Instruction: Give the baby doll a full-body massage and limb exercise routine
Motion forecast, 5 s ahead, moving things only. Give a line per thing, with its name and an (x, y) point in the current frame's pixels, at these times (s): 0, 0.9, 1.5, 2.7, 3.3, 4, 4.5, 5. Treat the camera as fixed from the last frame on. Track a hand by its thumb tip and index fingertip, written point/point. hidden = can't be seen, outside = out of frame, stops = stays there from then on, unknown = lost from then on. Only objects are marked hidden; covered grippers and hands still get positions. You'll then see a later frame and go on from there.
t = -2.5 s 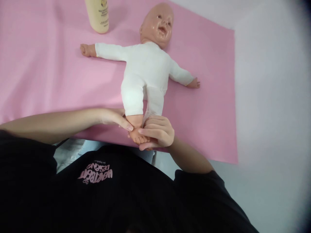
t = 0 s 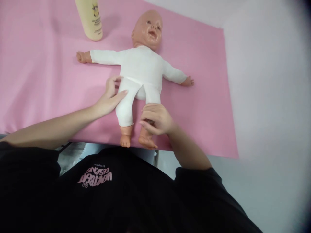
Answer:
left hand: (128, 91)/(124, 78) (131, 131)/(136, 130) (131, 140)/(127, 131) (133, 135)/(128, 134) (134, 139)/(129, 137) (134, 141)/(130, 139) (136, 139)/(132, 137) (135, 137)/(132, 132)
right hand: (137, 122)/(143, 124) (133, 136)/(135, 124) (131, 136)/(137, 128) (134, 148)/(125, 130) (140, 154)/(139, 139) (141, 145)/(136, 142) (140, 142)/(135, 139) (130, 134)/(134, 134)

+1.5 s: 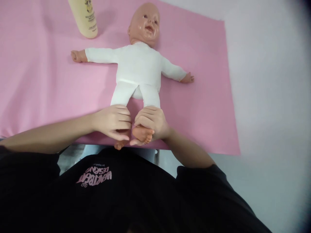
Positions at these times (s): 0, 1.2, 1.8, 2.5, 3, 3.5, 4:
left hand: (130, 140)/(126, 131) (132, 135)/(127, 134) (133, 139)/(129, 137) (133, 142)/(130, 139) (136, 139)/(132, 137) (135, 137)/(131, 131) (134, 135)/(131, 131)
right hand: (130, 137)/(136, 128) (133, 149)/(124, 130) (139, 155)/(139, 139) (140, 145)/(135, 142) (139, 143)/(134, 140) (129, 134)/(133, 134) (127, 139)/(135, 131)

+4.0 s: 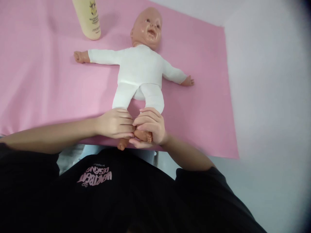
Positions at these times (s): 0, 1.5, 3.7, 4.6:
left hand: (135, 136)/(131, 132) (134, 140)/(132, 124) (133, 35)/(132, 31) (137, 44)/(128, 47)
right hand: (128, 140)/(136, 132) (135, 121)/(135, 123) (171, 74)/(176, 67) (157, 81)/(159, 83)

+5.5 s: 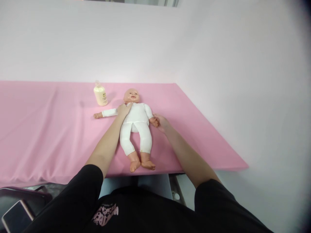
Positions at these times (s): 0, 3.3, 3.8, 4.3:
right hand: (151, 115)/(150, 117) (138, 123)/(135, 127) (139, 123)/(134, 123) (140, 123)/(138, 116)

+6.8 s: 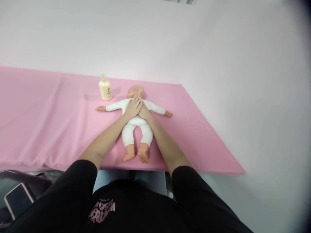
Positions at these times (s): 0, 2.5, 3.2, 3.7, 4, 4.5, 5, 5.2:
left hand: (141, 104)/(141, 99) (136, 106)/(135, 98) (133, 105)/(132, 97) (132, 104)/(132, 97) (137, 108)/(135, 99) (141, 114)/(140, 106) (145, 127)/(144, 121) (140, 105)/(141, 107)

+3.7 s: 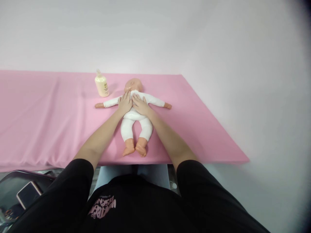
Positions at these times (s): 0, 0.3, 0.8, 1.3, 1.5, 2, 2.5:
left hand: (131, 99)/(130, 92) (135, 102)/(133, 94) (140, 109)/(138, 100) (145, 121)/(144, 116) (138, 99)/(140, 101) (130, 99)/(127, 93) (120, 98)/(117, 99)
right hand: (133, 105)/(132, 96) (138, 100)/(139, 93) (140, 100)/(142, 93) (139, 100)/(140, 93) (135, 102)/(133, 95) (139, 99)/(140, 92) (146, 98)/(146, 97)

